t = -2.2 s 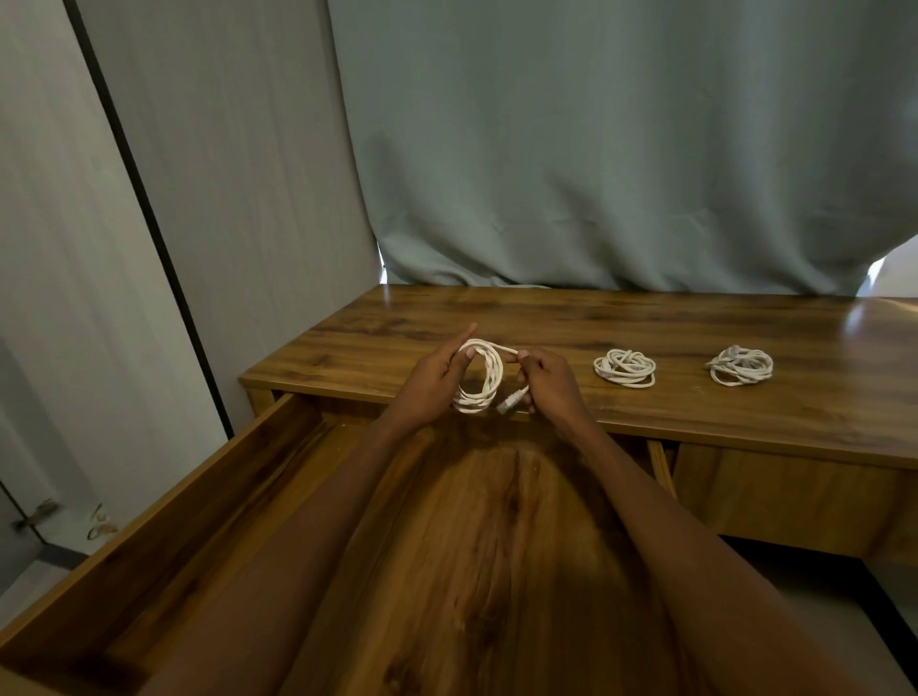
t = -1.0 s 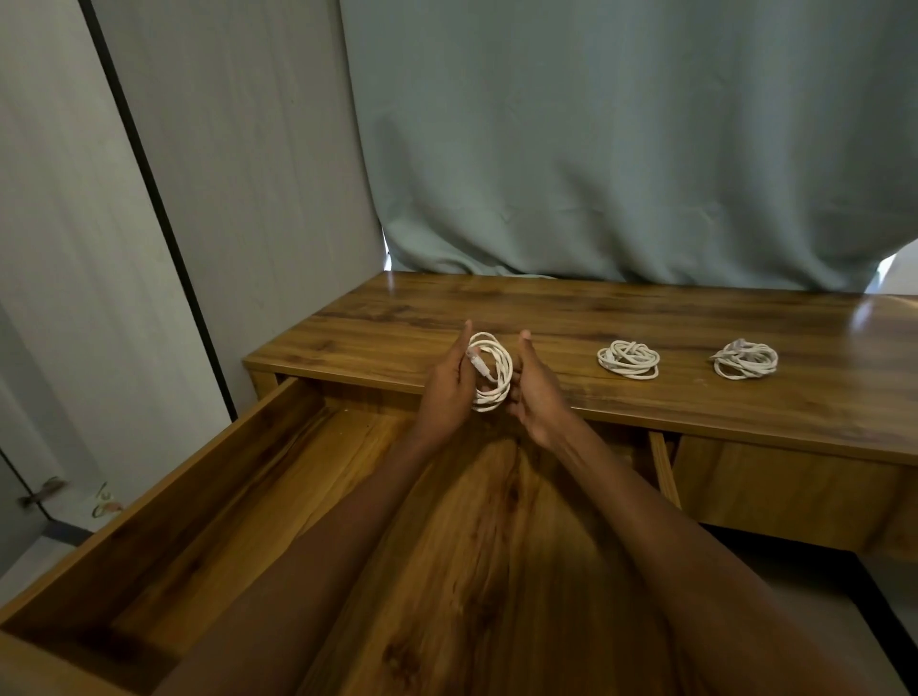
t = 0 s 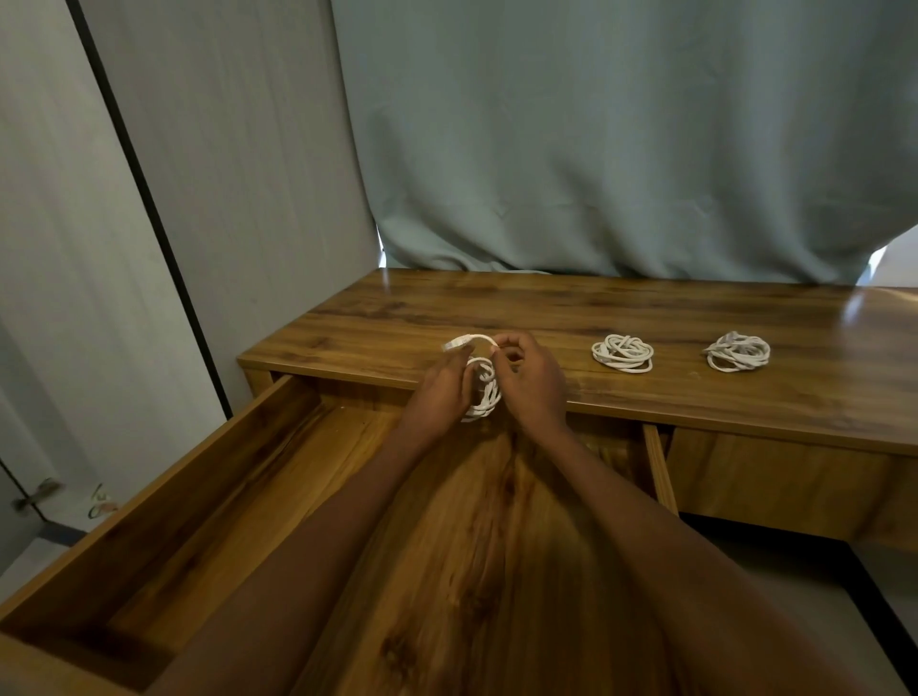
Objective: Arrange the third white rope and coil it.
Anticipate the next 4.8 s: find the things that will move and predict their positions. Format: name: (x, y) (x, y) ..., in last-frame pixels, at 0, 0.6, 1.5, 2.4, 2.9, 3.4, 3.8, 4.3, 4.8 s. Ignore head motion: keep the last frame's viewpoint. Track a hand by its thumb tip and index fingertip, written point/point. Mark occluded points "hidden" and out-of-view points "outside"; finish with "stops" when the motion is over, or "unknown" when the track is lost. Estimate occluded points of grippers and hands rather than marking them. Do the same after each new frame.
white coiled cable: (480, 386) (479, 388) (474, 375) (477, 376) (462, 376) (515, 388) (520, 392) (485, 366) (473, 371)
left hand: (473, 364)/(473, 349) (475, 361)/(481, 344) (467, 349)/(477, 347) (466, 349)/(467, 345) (454, 352)/(453, 347) (509, 366)/(516, 352) (515, 371)/(517, 365) (475, 343)/(485, 336) (457, 346)/(465, 343)
right hand: (495, 348)/(496, 340) (519, 334)/(515, 321) (511, 345)/(495, 344) (480, 347)/(496, 333) (475, 352)/(478, 344) (550, 326)/(572, 309) (561, 327)/(559, 316) (496, 358)/(483, 349) (494, 348)/(476, 346)

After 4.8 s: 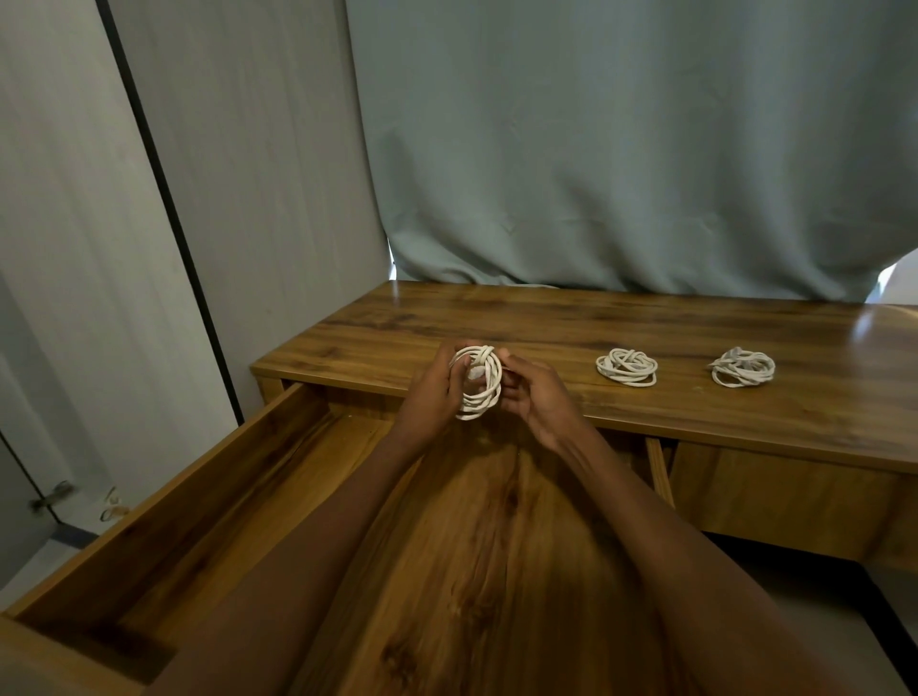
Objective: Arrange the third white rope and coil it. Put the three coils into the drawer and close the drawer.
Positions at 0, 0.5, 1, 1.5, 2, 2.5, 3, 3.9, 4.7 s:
white coiled cable: (478, 382) (479, 391) (475, 393) (498, 400) (477, 394) (469, 390) (481, 386) (540, 393) (534, 398)
white coiled cable: (627, 367) (627, 367) (627, 367) (627, 367) (627, 367) (627, 367) (627, 367) (627, 367) (607, 378)
left hand: (463, 357)/(470, 354) (463, 368)/(473, 362) (460, 370)/(466, 369) (490, 382)/(492, 372) (475, 371)/(475, 368) (457, 360)/(465, 354) (471, 362)/(482, 359) (531, 377)/(523, 371) (526, 390)/(517, 388)
right hand: (499, 359)/(481, 358) (479, 371)/(484, 356) (482, 366)/(489, 364) (511, 369)/(505, 373) (479, 373)/(483, 368) (474, 381)/(469, 374) (484, 381)/(493, 344) (551, 354)/(547, 348) (610, 396)/(614, 373)

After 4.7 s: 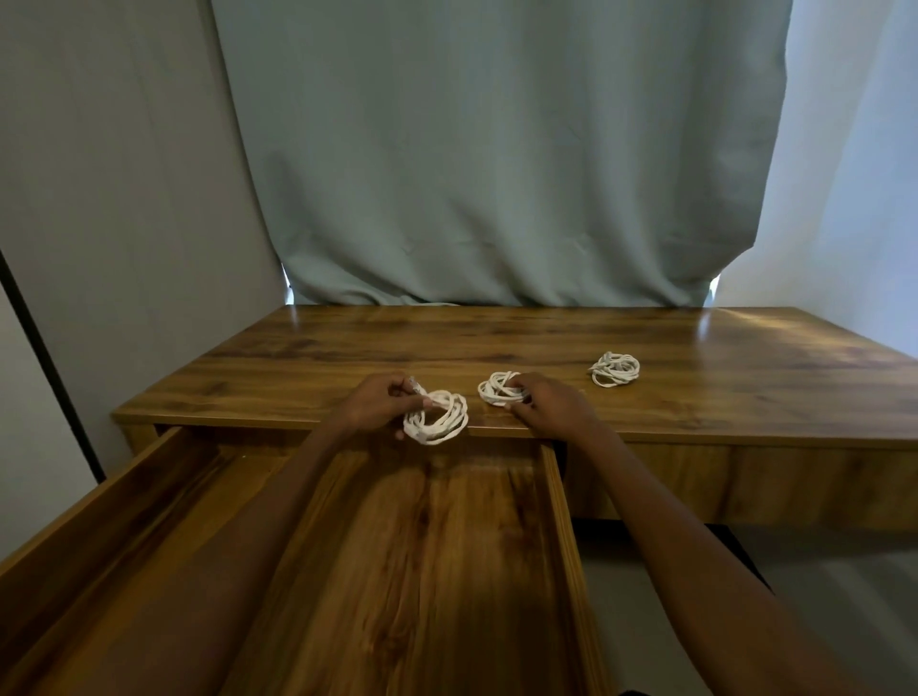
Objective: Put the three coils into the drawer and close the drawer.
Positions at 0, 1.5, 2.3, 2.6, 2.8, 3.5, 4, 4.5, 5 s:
white coiled cable: (435, 416) (360, 478) stops
white coiled cable: (503, 389) (406, 480) (419, 481) stops
white coiled cable: (614, 370) (614, 370) (614, 370) (613, 367) (607, 371) (533, 406) (470, 498) (471, 492) (475, 523)
left hand: (427, 408)/(420, 407) (347, 469)/(332, 485) (525, 394)/(517, 380) (530, 389)/(524, 377) (513, 390)/(508, 381) (447, 403)/(446, 406) (380, 491)/(380, 499) (382, 504)/(379, 507) outside/(365, 672)
right hand: (507, 406)/(510, 383) (414, 504)/(415, 462) (613, 402)/(627, 369) (606, 394)/(620, 369) (606, 393)/(612, 382) (536, 423)/(537, 395) (472, 506)/(480, 479) (464, 496)/(474, 469) outside

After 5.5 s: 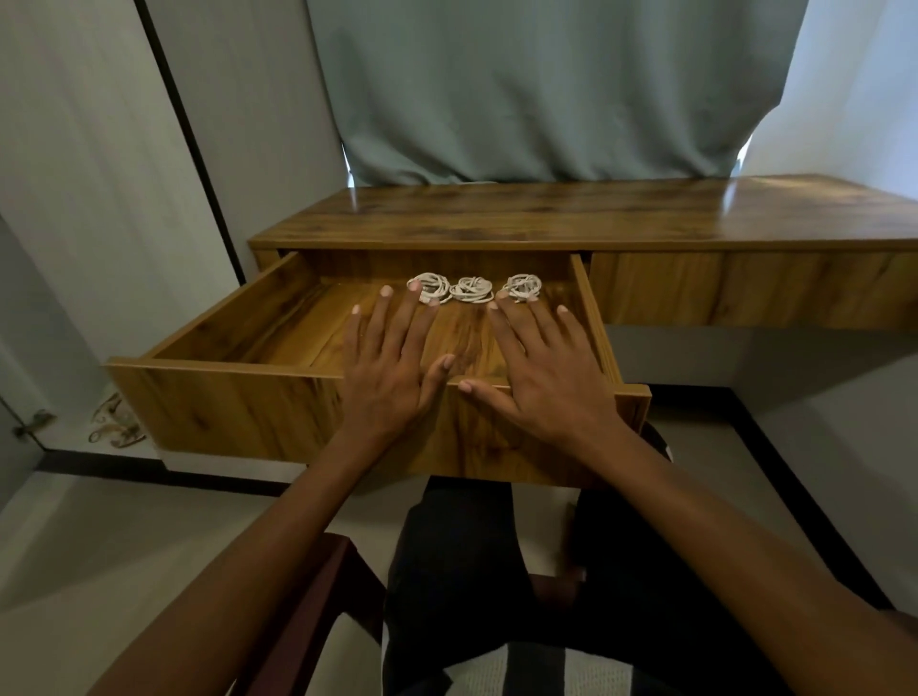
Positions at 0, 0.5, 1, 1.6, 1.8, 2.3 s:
wooden drawer: (409, 337) (422, 296) (433, 281) stops
left hand: (445, 352)/(424, 302) (462, 294)/(437, 250) (471, 253)/(456, 219) (472, 238)/(459, 214) (478, 241)/(462, 223) (486, 254)/(463, 229)
right hand: (466, 381)/(498, 308) (477, 315)/(517, 258) (492, 256)/(521, 220) (506, 236)/(522, 212) (505, 240)/(521, 213) (504, 253)/(518, 228)

